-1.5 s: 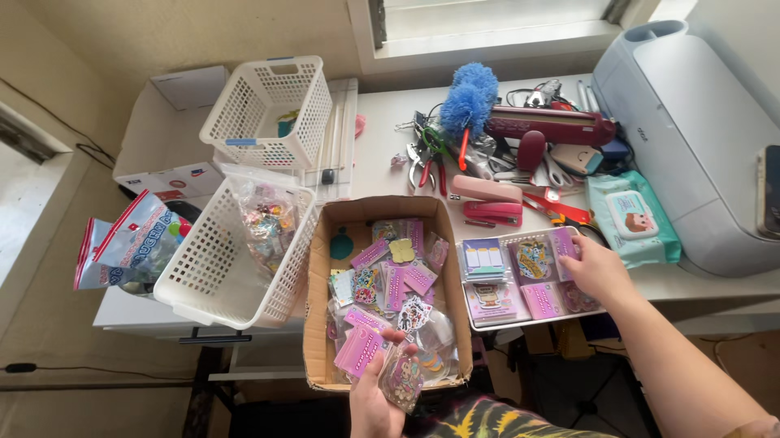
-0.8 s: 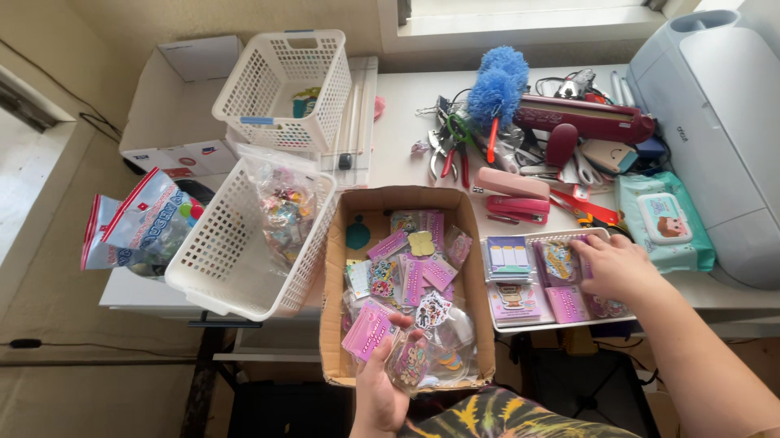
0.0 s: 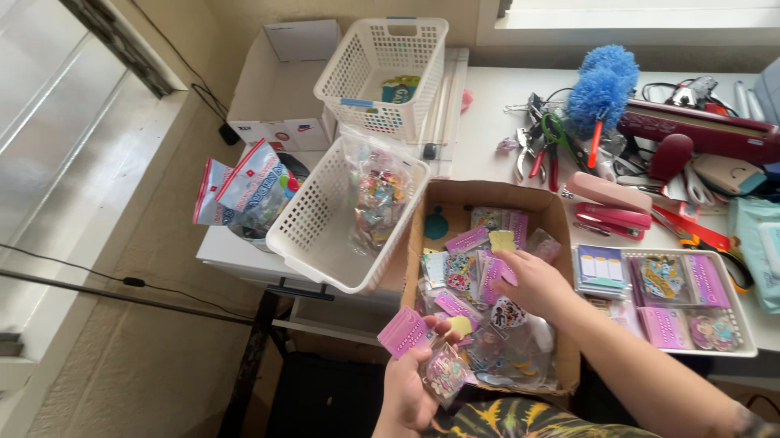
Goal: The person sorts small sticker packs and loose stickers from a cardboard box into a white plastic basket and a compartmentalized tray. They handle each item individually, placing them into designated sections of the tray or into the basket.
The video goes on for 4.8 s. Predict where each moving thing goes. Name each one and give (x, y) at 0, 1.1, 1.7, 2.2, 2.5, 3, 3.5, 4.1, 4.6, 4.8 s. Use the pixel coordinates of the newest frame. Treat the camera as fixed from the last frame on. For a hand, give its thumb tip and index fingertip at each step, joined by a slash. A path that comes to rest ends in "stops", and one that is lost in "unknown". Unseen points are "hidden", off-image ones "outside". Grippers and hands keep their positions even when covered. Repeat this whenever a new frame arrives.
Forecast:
stack of small pink-topped sticker packs: (425, 354) (435, 290) (499, 339) (536, 356) (532, 350) (487, 345) (474, 334) (442, 344) (438, 362) (433, 361)
Powerpuff Girls sticker pack bunch: (473, 275) (488, 325) (541, 371) (586, 413) (629, 343) (675, 277) (654, 281) (653, 281) (677, 286) (677, 286)
small pink-topped sticker pack: hidden (503, 270) (503, 270) (503, 270) (503, 270) (503, 270) (503, 270) (503, 270) (487, 274) (488, 277)
left hand: (431, 351)/(435, 323) (458, 299)/(453, 273) (520, 357)/(522, 332) (550, 386)/(562, 356) (550, 352)/(556, 337) (494, 332)/(498, 318) (484, 327)/(489, 312) (446, 331)/(452, 309) (429, 341)/(457, 328) (427, 332)/(453, 328)
right hand: (493, 281)/(495, 252) (503, 312)/(493, 310) (550, 357)/(541, 322) (600, 417)/(578, 367) (646, 353)/(644, 316) (696, 279)/(696, 250) (643, 289)/(644, 264) (645, 268)/(657, 262) (486, 287)/(491, 268) (507, 273)/(501, 265)

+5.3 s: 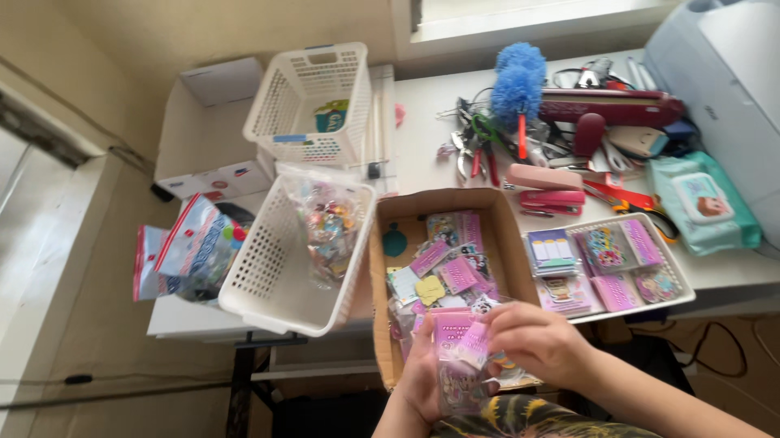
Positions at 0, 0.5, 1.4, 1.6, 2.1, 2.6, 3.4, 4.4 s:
stack of small pink-topped sticker packs: (458, 363) (531, 381) (643, 400) (635, 381) (592, 348) (590, 354) (640, 396) (626, 288)
small pink-topped sticker pack: (469, 347) (539, 373) (661, 394) (652, 377) hidden hidden (657, 395) hidden
left hand: (427, 314)/(490, 328) (535, 370)/(564, 384) (653, 412)/(673, 407) (639, 399)/(663, 387) (607, 346)/(609, 329) (603, 352)/(606, 326) (609, 336)/(676, 388) (602, 303)/(579, 275)
right hand: (500, 350)/(489, 348) (560, 349)/(539, 317) (659, 371)/(627, 338) (654, 347)/(637, 316) (612, 378)/(583, 347) (623, 358)/(614, 354) (645, 356)/(618, 330) (651, 283)/(648, 260)

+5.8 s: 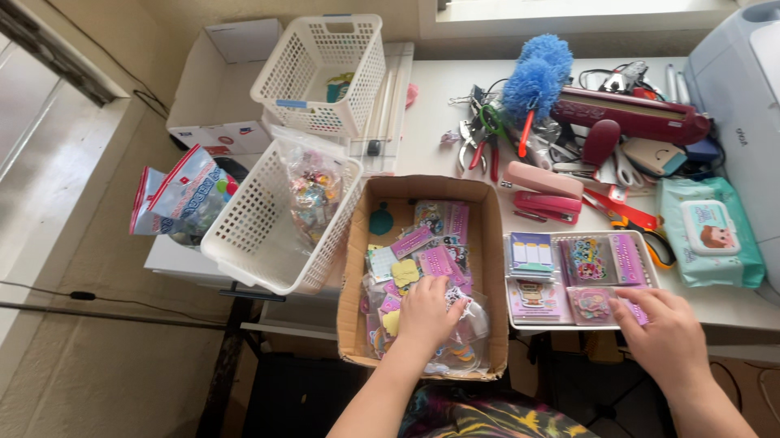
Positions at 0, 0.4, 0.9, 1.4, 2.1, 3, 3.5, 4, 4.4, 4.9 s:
Bluey sticker pack bunch: (441, 219) (441, 219) (445, 217) (434, 219) (442, 271) (451, 328) (454, 336) (462, 328) (481, 331) (477, 339)
left hand: (466, 300)/(446, 281) (461, 332)/(453, 303) (419, 348)/(421, 325) (387, 352)/(396, 334) (372, 296)/(377, 255) (426, 293)/(443, 284) (435, 315)/(449, 299) (422, 301)/(431, 290) (432, 305)/(420, 277) (449, 316)/(448, 303)
right hand: (616, 304)/(619, 291) (516, 311)/(515, 301) (445, 228)/(478, 216) (436, 232)/(457, 230) (447, 281)/(440, 269) (458, 325)/(464, 300) (460, 334)/(458, 311) (471, 326)/(465, 309) (487, 331)/(480, 313) (488, 340)/(482, 319)

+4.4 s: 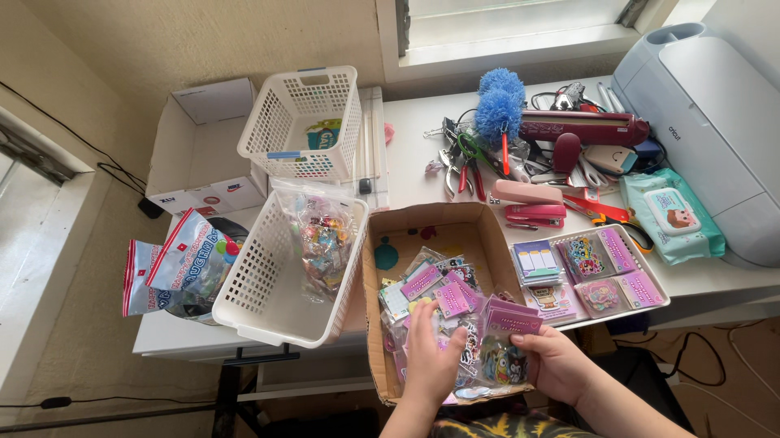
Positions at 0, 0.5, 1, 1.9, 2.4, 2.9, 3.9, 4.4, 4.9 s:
Bluey sticker pack bunch: (506, 342) (509, 349) (512, 347) (548, 318) (563, 348) (560, 332) (542, 337) (534, 364) (531, 370)
left hand: (464, 324)/(440, 300) (478, 333)/(474, 320) (482, 327)/(468, 302) (466, 319)/(461, 295) (476, 305)/(480, 297) (456, 332)/(461, 301) (484, 324)/(483, 314) (490, 335)/(482, 319) (495, 319)/(505, 316)
right hand: (512, 341)/(499, 325) (516, 349)/(503, 330) (513, 341)/(503, 323) (559, 324)/(560, 315) (562, 336)/(546, 313) (561, 321)/(553, 302) (542, 323)/(536, 305) (543, 351)/(528, 330) (535, 362)/(529, 336)

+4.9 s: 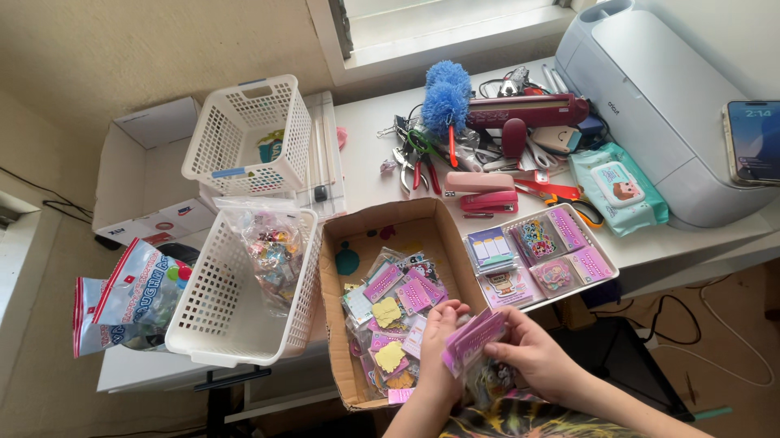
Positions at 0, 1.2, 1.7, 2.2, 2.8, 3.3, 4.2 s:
Bluey sticker pack bunch: (481, 355) (485, 328) (549, 269) (552, 230) (535, 231) (545, 234) (542, 234)
left hand: (450, 309)/(459, 305) (457, 319)/(448, 310) (528, 282)/(525, 274) (543, 251)/(537, 241) (543, 245)/(540, 240) (432, 284)/(418, 267) (393, 313)/(395, 303)
right hand: (487, 347)/(482, 322) (514, 321)/(491, 318) (564, 272)/(571, 256) (560, 233)/(559, 210) (551, 251)/(542, 230) (560, 244)/(551, 221) (436, 294)/(422, 304)

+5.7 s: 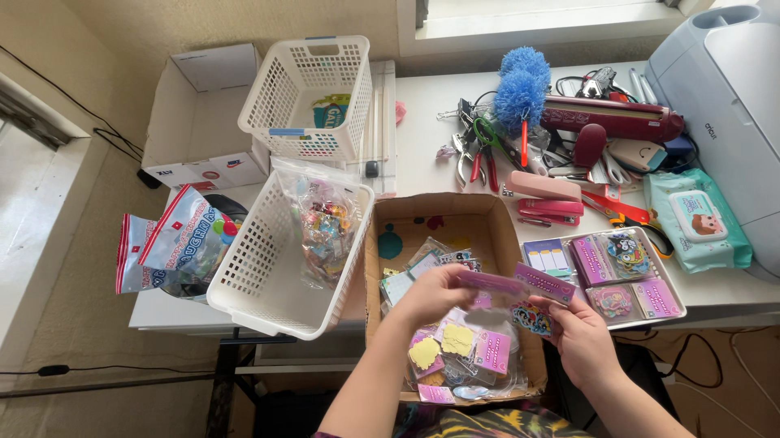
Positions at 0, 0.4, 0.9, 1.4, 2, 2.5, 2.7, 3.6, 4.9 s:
pink-topped colorful cartoon sticker packs: (537, 302) (538, 308) (539, 310) (554, 320) (543, 306) (589, 307) (592, 314) (624, 357) (607, 255)
pink-topped dark cartoon sticker pack: (458, 262) (458, 262) (458, 262) (473, 280) (527, 299) (590, 312) (592, 322) (642, 368) (614, 258)
left hand: (475, 295)/(483, 289) (484, 286)/(474, 292) (515, 287)/(512, 278) (467, 264)/(474, 257) (505, 306)/(498, 290) (549, 324)/(520, 306) (572, 329)/(556, 310) (596, 337)/(586, 329) (469, 346)/(460, 331)
right hand: (550, 305)/(537, 293) (557, 310)/(543, 300) (555, 318)/(549, 311) (571, 330)/(562, 314) (546, 316)/(542, 294) (596, 323)/(609, 311) (610, 335)/(614, 305) (652, 357)/(635, 320) (619, 247)/(627, 222)

